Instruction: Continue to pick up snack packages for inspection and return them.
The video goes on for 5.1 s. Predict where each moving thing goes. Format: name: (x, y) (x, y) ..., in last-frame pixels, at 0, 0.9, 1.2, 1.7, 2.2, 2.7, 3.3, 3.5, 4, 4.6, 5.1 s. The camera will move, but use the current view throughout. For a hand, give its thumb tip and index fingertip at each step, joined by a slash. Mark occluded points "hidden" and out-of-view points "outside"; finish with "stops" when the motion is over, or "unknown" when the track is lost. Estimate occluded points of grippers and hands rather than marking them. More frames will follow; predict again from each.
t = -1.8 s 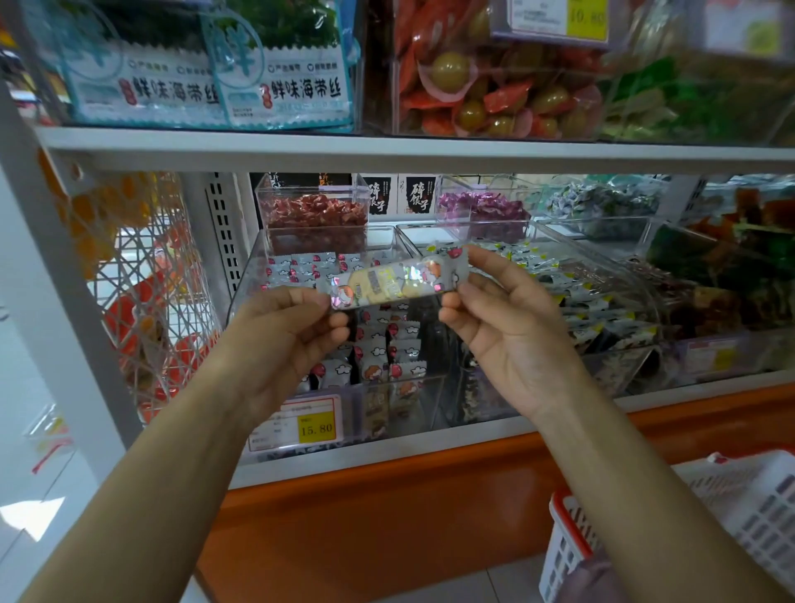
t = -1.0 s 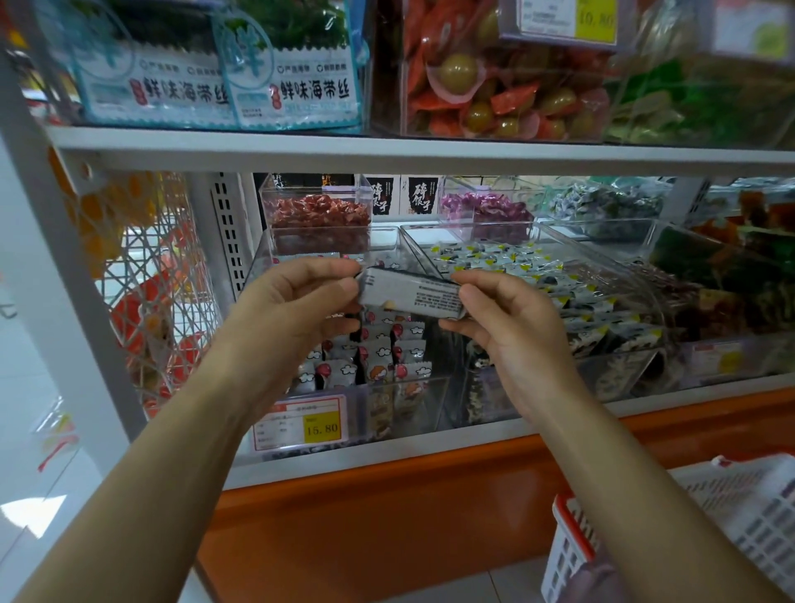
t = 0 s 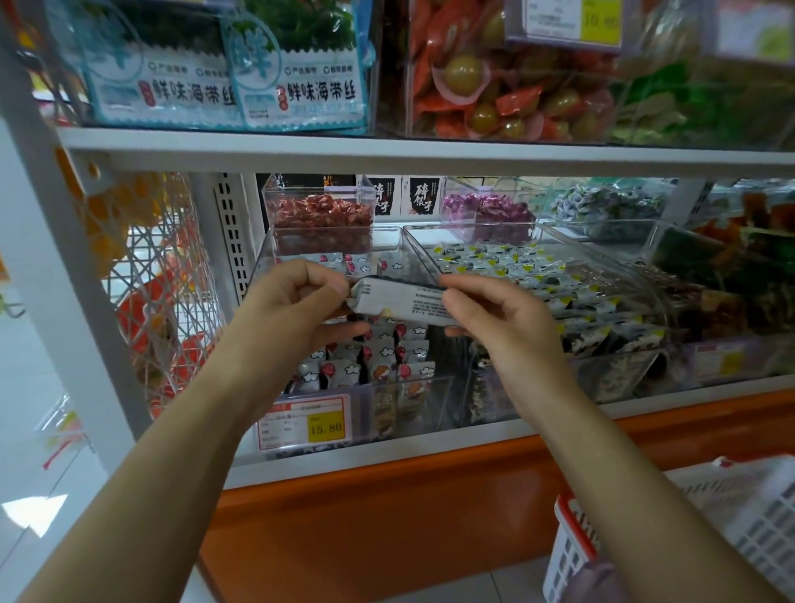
silver and yellow cartoon snack packet: (401, 301) (398, 308) (466, 289) (450, 321) (414, 358) hidden hidden hidden hidden hidden hidden
silver and yellow cartoon snack packet: hidden hidden hidden hidden hidden hidden (416, 336) (419, 318) (439, 292) (409, 286) (405, 286)
left hand: (349, 282)/(350, 294) (365, 285)/(373, 303) (399, 313)/(411, 318) (393, 343)/(414, 322) (373, 346)/(400, 312) (377, 336)/(387, 338) (381, 343)/(390, 322) (390, 348)/(392, 309) (398, 323)/(398, 292) (358, 275)/(349, 295) (345, 273)/(348, 285)
right hand: (440, 295)/(437, 277) (420, 305)/(421, 279) (491, 275)/(494, 266) (445, 297)/(460, 277) (384, 367)/(400, 346) (405, 325)/(397, 304) (416, 317)/(419, 315) (430, 280)/(434, 282) (498, 251)/(500, 259) (464, 277)/(462, 283) (458, 288)/(462, 277)

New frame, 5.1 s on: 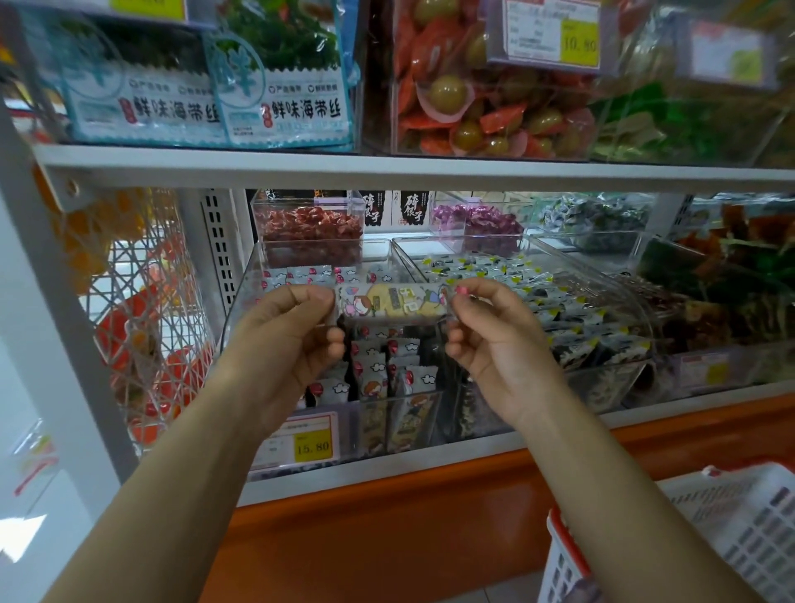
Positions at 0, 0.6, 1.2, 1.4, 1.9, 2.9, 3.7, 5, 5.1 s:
silver and yellow cartoon snack packet: (393, 301) (398, 321) (394, 338) (391, 338) (430, 299) (421, 328) hidden hidden hidden
left hand: (332, 288)/(335, 301) (359, 309)/(351, 292) (359, 302)/(358, 327) (355, 299)/(356, 325) (368, 291)/(370, 293) (415, 372)/(391, 331) (387, 356)/(374, 323) (338, 298)/(335, 304) (346, 307)/(341, 298)
right hand: (446, 302)/(450, 292) (423, 308)/(417, 300) (421, 309)/(416, 331) (428, 305)/(421, 330) (449, 298)/(464, 275) (405, 320)/(415, 283) (397, 327)/(400, 318) (464, 313)/(455, 295) (470, 311)/(462, 292)

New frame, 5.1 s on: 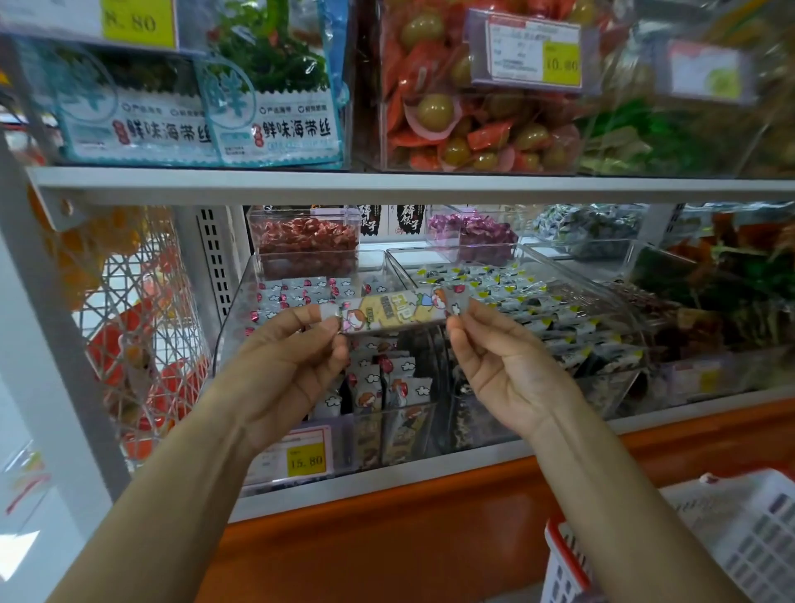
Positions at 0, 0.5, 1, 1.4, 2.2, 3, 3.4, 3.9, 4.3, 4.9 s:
silver and yellow cartoon snack packet: (393, 310) (410, 314) (403, 339) (407, 355) (401, 322) (454, 313) (408, 317) (399, 330) hidden hidden
left hand: (338, 321)/(333, 312) (354, 310)/(358, 321) (361, 325)/(374, 311) (383, 334)/(371, 347) (360, 313)/(377, 317) (419, 365)/(398, 373) (411, 380)/(405, 387) (405, 388)/(417, 372) (360, 356)/(375, 348) (348, 345)/(364, 335)
right hand: (461, 323)/(453, 304) (468, 310)/(466, 306) (430, 324)/(425, 321) (428, 321)/(430, 347) (417, 328)/(421, 287) (464, 299)/(483, 286) (390, 301)/(412, 271) (374, 338)/(380, 289) (385, 351)/(379, 320) (398, 307)/(381, 300)

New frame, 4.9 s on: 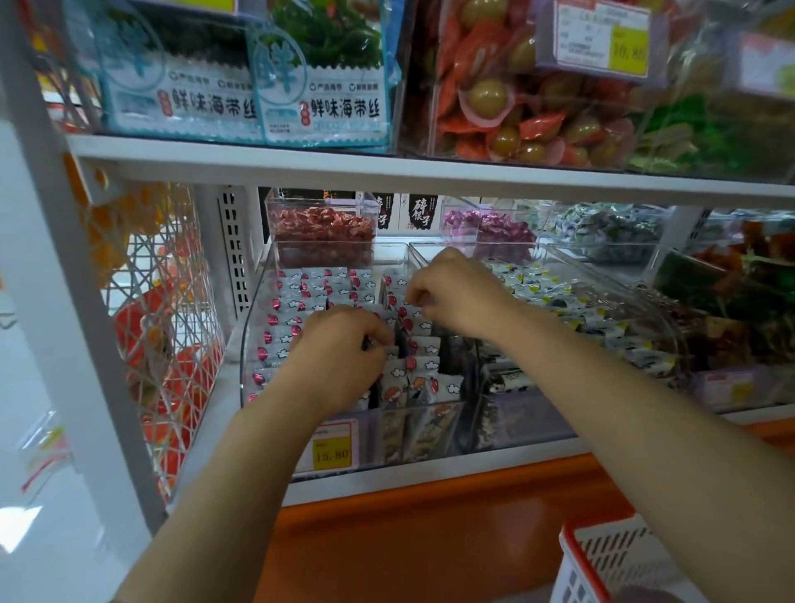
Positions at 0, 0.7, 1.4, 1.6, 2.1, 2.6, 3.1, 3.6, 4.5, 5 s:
silver and yellow cartoon snack packet: (417, 318) (440, 298) (428, 308) (426, 304) (437, 321) (435, 330) (436, 342) (456, 301) (425, 309) hidden
left hand: (375, 338)/(391, 328) (380, 310)/(373, 275) (374, 301)/(369, 312) (369, 307)/(368, 307) (384, 328)/(396, 313) (397, 310)/(409, 308) (403, 312)/(401, 336) (384, 284)/(392, 297) (406, 338)/(415, 339) (372, 310)/(384, 305)
right hand: (424, 302)/(406, 294) (489, 267)/(497, 272) (485, 322)/(478, 304) (484, 328)/(474, 297) (493, 305)/(484, 298) (469, 319)/(465, 310) (469, 311)/(475, 337) (488, 291)/(486, 284) (405, 318)/(406, 281) (395, 319)/(396, 292)

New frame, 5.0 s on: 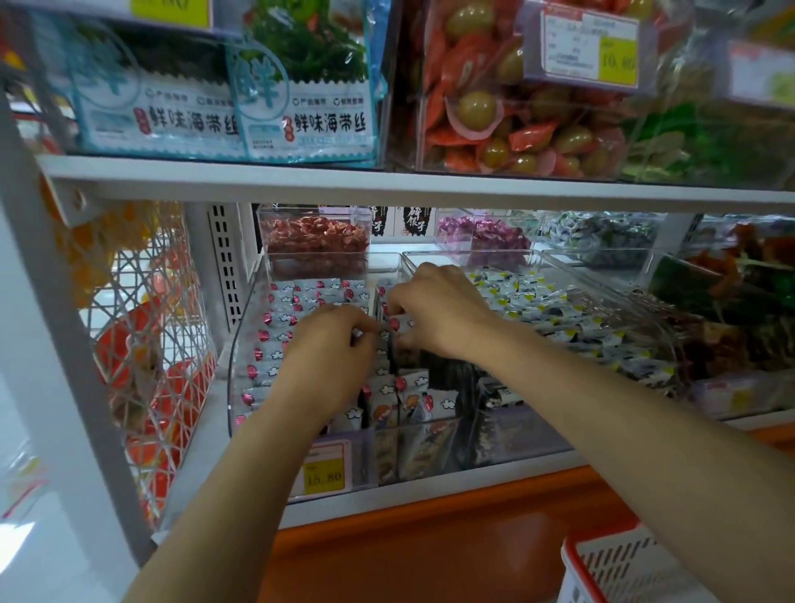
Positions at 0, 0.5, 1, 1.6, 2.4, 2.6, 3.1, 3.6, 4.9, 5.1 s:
silver and yellow cartoon snack packet: hidden hidden hidden (394, 317) (423, 324) (418, 321) (436, 315) (424, 336) (410, 333) (426, 316)
left hand: (364, 324)/(376, 318) (359, 322)/(372, 316) (350, 314)/(364, 312) (342, 307)/(355, 307) (365, 311)/(380, 317) (363, 308)/(366, 326) (374, 334)/(380, 313) (391, 339)/(398, 317) (361, 303)/(373, 338) (368, 284)/(386, 331)
right hand: (389, 332)/(389, 304) (396, 339)/(392, 323) (413, 330)/(415, 340) (400, 296)/(399, 297) (473, 315)/(472, 323) (482, 316)/(465, 319) (500, 315)/(490, 315) (470, 326)/(479, 339) (435, 355)/(438, 304) (452, 316)/(450, 299)

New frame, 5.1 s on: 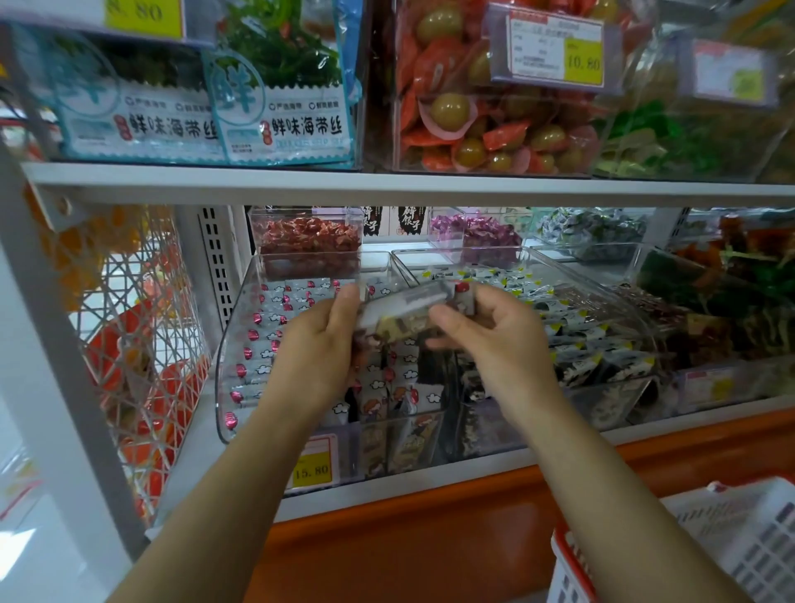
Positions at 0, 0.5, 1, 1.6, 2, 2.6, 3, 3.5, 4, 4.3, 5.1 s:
silver and yellow cartoon snack packet: hidden hidden hidden (390, 292) (405, 317) (419, 320) (416, 333) (416, 345) (425, 364) (414, 374) (419, 366)
left hand: (351, 282)/(370, 327) (375, 342)/(372, 325) (362, 337)/(365, 326) (338, 318)/(347, 297) (348, 310)/(366, 308) (368, 336)/(377, 313) (370, 340)/(376, 319) (379, 346)/(389, 312) (397, 348)/(403, 355) (377, 355)/(389, 388) (386, 347)/(400, 336)
right hand: (433, 312)/(431, 295) (390, 306)/(397, 282) (388, 289)/(383, 298) (410, 264)/(415, 263) (452, 305)/(452, 313) (476, 313)/(465, 314) (471, 312)/(459, 311) (446, 325)/(445, 319) (449, 324)/(442, 351) (439, 331)/(429, 354) (449, 340)/(436, 360)

